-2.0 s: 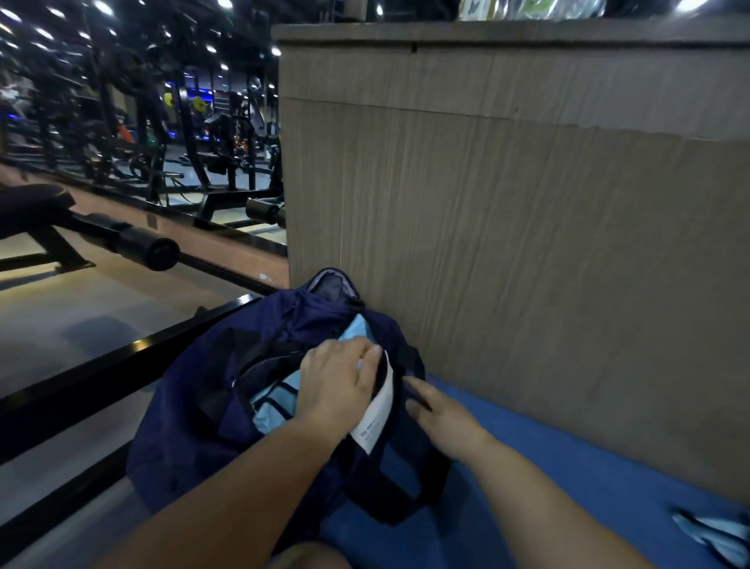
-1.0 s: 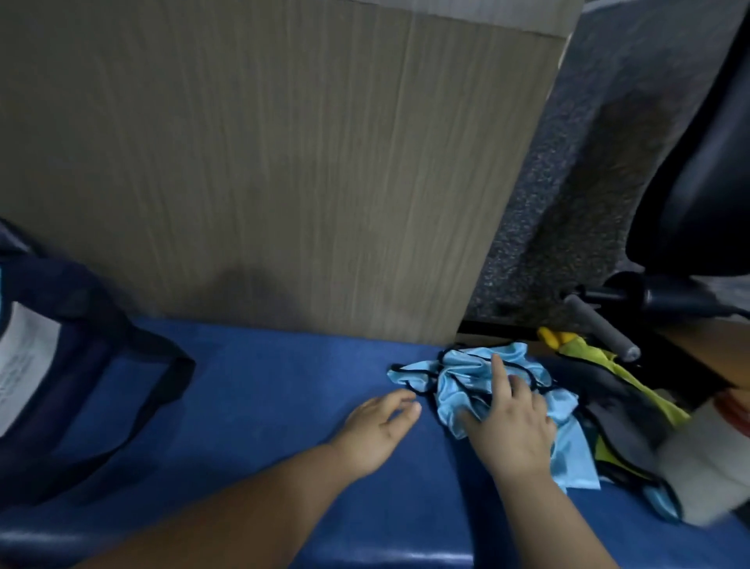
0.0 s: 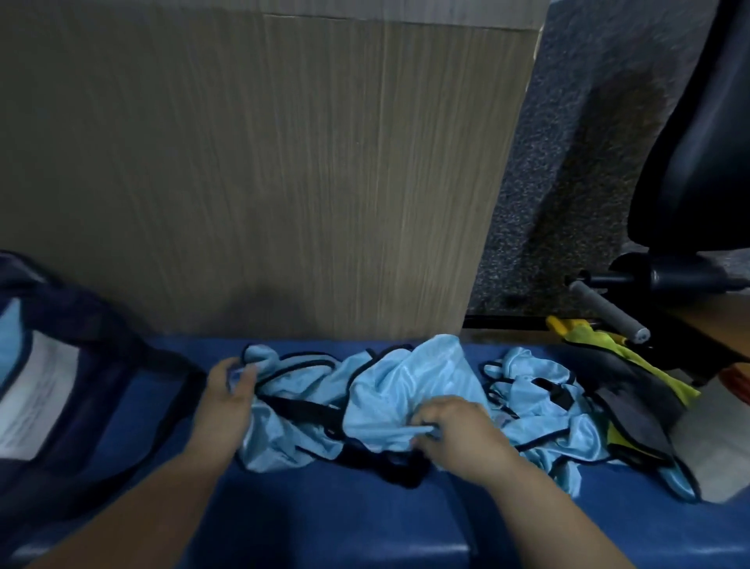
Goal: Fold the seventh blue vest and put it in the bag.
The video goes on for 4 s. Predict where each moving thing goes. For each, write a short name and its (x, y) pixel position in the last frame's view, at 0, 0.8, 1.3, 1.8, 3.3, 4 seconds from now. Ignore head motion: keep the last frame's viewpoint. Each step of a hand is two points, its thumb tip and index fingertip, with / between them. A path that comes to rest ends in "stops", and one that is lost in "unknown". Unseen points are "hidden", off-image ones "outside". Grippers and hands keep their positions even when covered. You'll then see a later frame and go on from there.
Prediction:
light blue vest with black trim: (363, 407) (365, 455) (374, 445) (347, 413) (402, 406) (424, 417)
left hand: (252, 364)/(243, 357) (272, 393)/(255, 442) (290, 420)/(280, 387) (251, 395)/(258, 396) (371, 373)/(367, 370) (406, 383)/(407, 354)
right hand: (408, 439)/(404, 427) (439, 412)/(445, 441) (427, 408)/(432, 385) (450, 447)/(458, 444) (399, 384)/(408, 416) (434, 369)/(427, 378)

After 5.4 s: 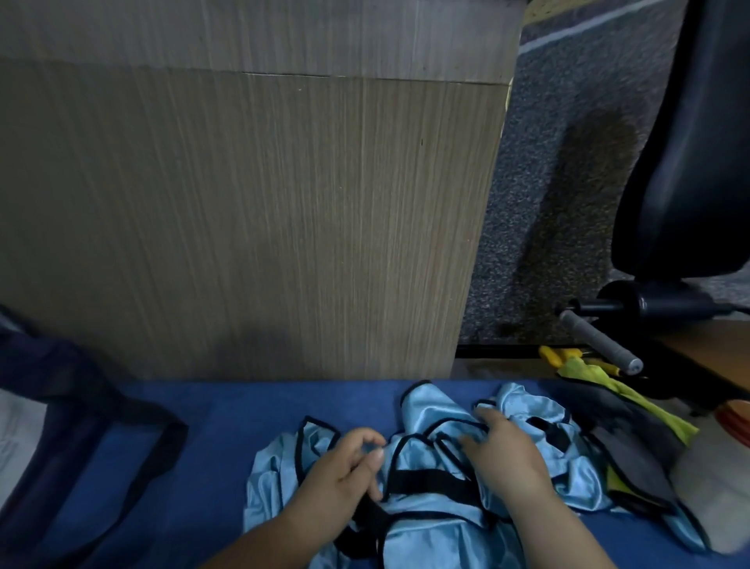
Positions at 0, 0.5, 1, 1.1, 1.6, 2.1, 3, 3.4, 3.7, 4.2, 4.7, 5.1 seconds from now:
light blue vest with black trim: (404, 493) (413, 471) (404, 471) (402, 472) (409, 482) (408, 494) (415, 493) (417, 483) (413, 485) (406, 484) (364, 480) (275, 426)
left hand: (381, 448)/(388, 446) (400, 391)/(393, 376) (385, 341)/(391, 342) (391, 348)/(397, 339) (431, 424)/(422, 355) (414, 408)/(402, 410) (447, 418)/(427, 423) (423, 392)/(407, 391) (411, 372)/(402, 380) (395, 375)/(397, 358) (311, 375)/(349, 319) (146, 213)/(153, 174)
right hand: (459, 431)/(470, 408) (458, 373)/(455, 386) (418, 404)/(435, 388) (396, 427)/(423, 385) (412, 411)/(425, 386) (425, 415)/(434, 379) (449, 390)/(446, 360) (466, 394)/(455, 364) (438, 393)/(429, 376) (421, 397)/(434, 359) (433, 361)/(427, 367) (427, 187)/(437, 218)

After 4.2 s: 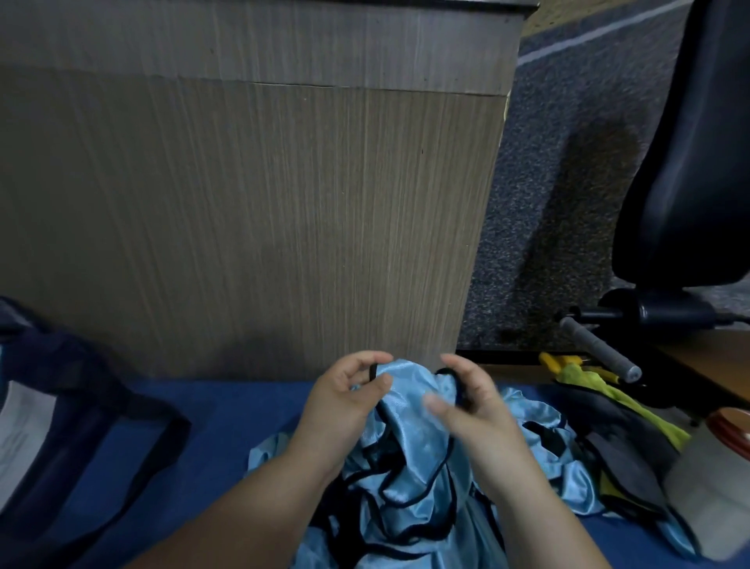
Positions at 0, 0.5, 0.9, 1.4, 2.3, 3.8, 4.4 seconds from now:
light blue vest with black trim: (401, 481) (359, 476) (275, 419) (147, 345) (49, 383) (219, 267) (156, 284)
left hand: (392, 376)/(395, 359) (311, 372)/(348, 320) (159, 216)/(166, 180) outside outside outside outside
right hand: (416, 397)/(431, 361) (430, 363)/(423, 368) (423, 195)/(432, 224) outside outside outside unknown

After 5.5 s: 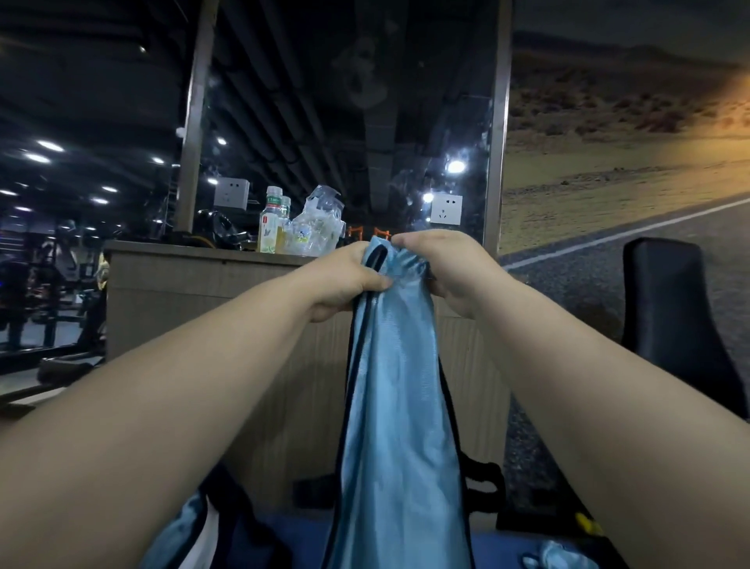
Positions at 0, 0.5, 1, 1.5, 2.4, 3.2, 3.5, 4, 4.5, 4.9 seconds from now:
light blue vest with black trim: (398, 428) (389, 440) (396, 449) (403, 451) (379, 443) (390, 460) (405, 462) (376, 473) (404, 497) (400, 503)
left hand: (388, 285)/(404, 267) (305, 240)/(300, 249) (290, 267)/(287, 267) (304, 265)/(321, 263) (381, 289)/(390, 281) (390, 362)/(397, 344) (386, 406)/(393, 400) (406, 385)/(413, 382) (408, 432)/(413, 418) (380, 493)/(401, 468)
right hand: (400, 240)/(390, 244) (519, 272)/(536, 231) (522, 282)/(537, 279) (488, 279)/(507, 287) (398, 296)/(374, 273) (410, 281)/(410, 282) (456, 281)/(455, 282) (382, 351)/(393, 345) (398, 382)/(416, 372) (444, 360)/(465, 347)

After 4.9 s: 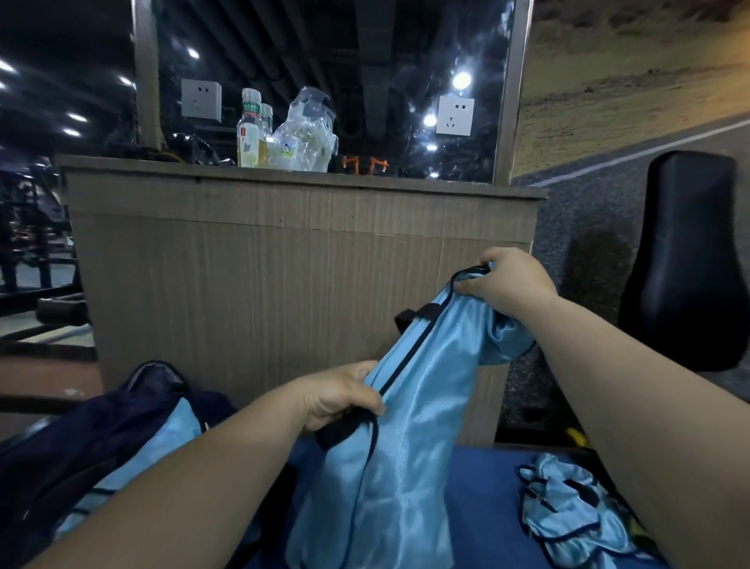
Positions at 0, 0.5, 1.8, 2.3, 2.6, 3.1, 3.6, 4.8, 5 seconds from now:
light blue vest with black trim: (404, 428) (390, 431) (381, 499) (382, 501) (389, 504) (396, 510) (386, 515) (453, 514) (454, 515)
left hand: (383, 419)/(405, 394) (319, 432)/(338, 416) (255, 506)/(258, 483) (413, 516)/(407, 518) (412, 535)/(405, 520) (403, 527)/(408, 513) (410, 539)/(411, 503) (381, 489)/(351, 477) (362, 501)/(338, 472)
right hand: (454, 281)/(477, 267) (480, 329)/(503, 326) (517, 526)/(498, 504) (506, 530)/(505, 512) (536, 535)/(533, 526) (522, 518)/(534, 512) (511, 552)/(527, 518) (609, 489)/(615, 492) (608, 493)/(615, 499)

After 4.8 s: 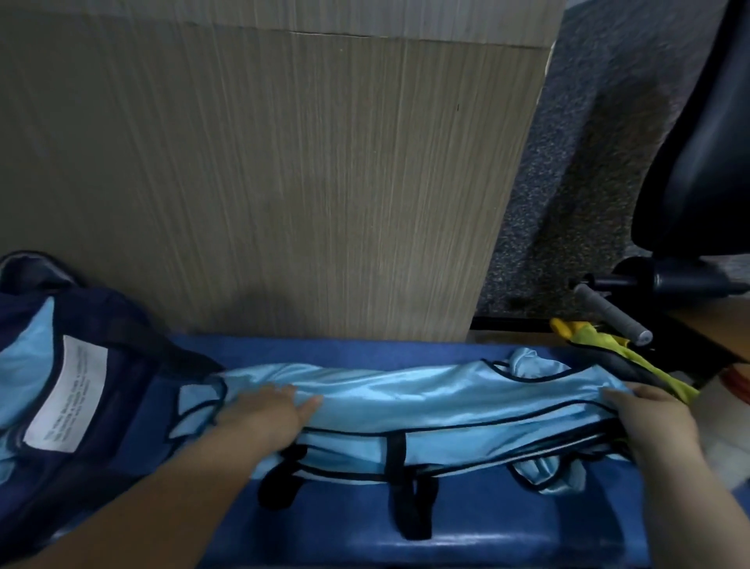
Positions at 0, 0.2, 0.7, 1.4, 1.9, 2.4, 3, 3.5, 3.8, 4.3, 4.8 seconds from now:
light blue vest with black trim: (404, 420) (405, 421) (383, 422) (355, 419) (342, 421) (332, 420) (325, 422) (326, 421) (365, 420) (434, 421) (376, 416)
left hand: (320, 395)/(290, 381) (298, 408)/(274, 376) (484, 455)/(488, 410) (399, 331)/(442, 374) (379, 368)/(383, 370) (357, 395)/(346, 348) (354, 415)/(335, 368) (356, 426)/(353, 390) (388, 434)/(387, 420) (380, 372)/(402, 390) (354, 411)/(354, 407)
right hand: (595, 392)/(603, 396) (592, 396)/(600, 402) (556, 393)/(564, 384) (447, 379)/(448, 343) (445, 417)/(444, 402) (431, 435)/(435, 402) (435, 432)/(468, 425) (442, 426)/(441, 419) (479, 396)/(484, 390) (514, 352)/(486, 333) (352, 412)/(350, 408)

